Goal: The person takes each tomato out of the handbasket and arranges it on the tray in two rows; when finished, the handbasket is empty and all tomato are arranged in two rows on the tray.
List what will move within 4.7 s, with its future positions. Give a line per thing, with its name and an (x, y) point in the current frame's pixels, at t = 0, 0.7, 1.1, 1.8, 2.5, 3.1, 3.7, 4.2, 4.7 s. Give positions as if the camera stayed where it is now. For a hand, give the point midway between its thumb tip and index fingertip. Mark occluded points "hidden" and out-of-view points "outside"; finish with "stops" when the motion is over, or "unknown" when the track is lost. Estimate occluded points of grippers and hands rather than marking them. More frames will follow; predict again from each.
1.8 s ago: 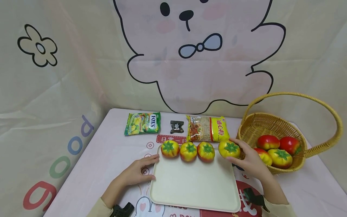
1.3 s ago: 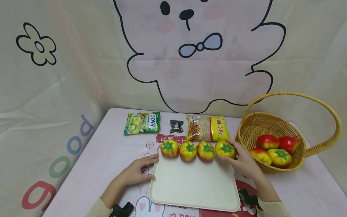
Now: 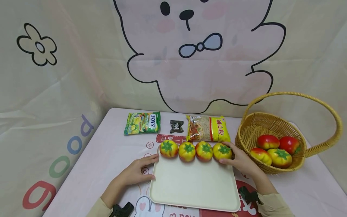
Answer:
right hand: (224, 151) (226, 150) (229, 149) (264, 131) (267, 130) (264, 139) (266, 144) (268, 143) (263, 137)

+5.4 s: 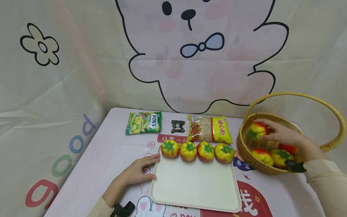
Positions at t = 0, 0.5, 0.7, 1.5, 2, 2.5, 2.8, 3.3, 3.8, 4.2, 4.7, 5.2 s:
yellow-red tomato: (259, 131) (255, 132) (252, 133) (227, 148) (202, 159) (186, 167) (180, 169) (173, 173) (169, 177) (169, 177) (171, 176) (174, 177)
right hand: (261, 130) (259, 131) (257, 131) (233, 146) (208, 157) (189, 164) (184, 165) (176, 170) (171, 173) stops

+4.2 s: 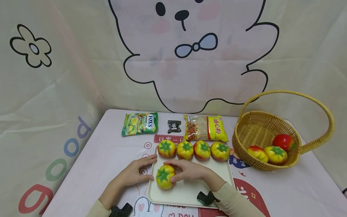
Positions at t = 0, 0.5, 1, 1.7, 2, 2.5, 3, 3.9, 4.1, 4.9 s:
yellow-red tomato: (284, 143) (284, 143) (284, 143) (284, 143) (284, 143) (284, 143) (284, 143) (284, 143) (281, 142) (278, 137)
right hand: (169, 172) (169, 172) (169, 173) (170, 171) (176, 167) (207, 148) (247, 133) (282, 130) (281, 131) (281, 132)

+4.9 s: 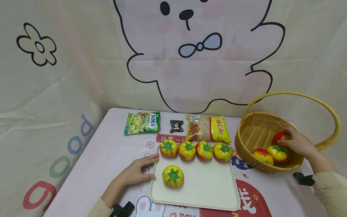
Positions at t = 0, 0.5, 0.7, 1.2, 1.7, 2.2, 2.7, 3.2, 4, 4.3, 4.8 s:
yellow-red tomato: (282, 139) (278, 138) (277, 138) (276, 137) (276, 136) (271, 127) (256, 126) (235, 136) (207, 156) (199, 166) (194, 174)
right hand: (284, 134) (283, 135) (284, 136) (283, 137) (279, 134) (274, 125) (259, 125) (238, 135) (209, 156) (200, 165) (195, 173)

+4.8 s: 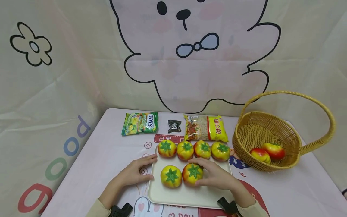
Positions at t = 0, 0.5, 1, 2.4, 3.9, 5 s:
yellow-red tomato: (274, 151) (274, 151) (274, 151) (274, 151) (271, 149) (271, 143)
right hand: (193, 173) (191, 174) (191, 174) (248, 144) (274, 143) (274, 144)

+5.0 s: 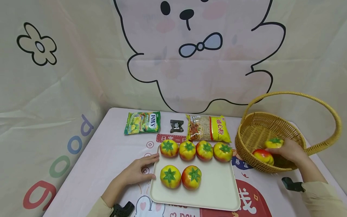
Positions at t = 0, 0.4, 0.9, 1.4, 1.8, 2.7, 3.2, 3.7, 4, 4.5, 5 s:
yellow-red tomato: (274, 144) (272, 138) (257, 141) (239, 153) (227, 160) (215, 174) (211, 177) stops
right hand: (277, 145) (273, 137) (258, 140) (239, 152) (227, 160) (215, 174) (212, 177) (211, 177) (212, 175) (222, 172) (247, 157)

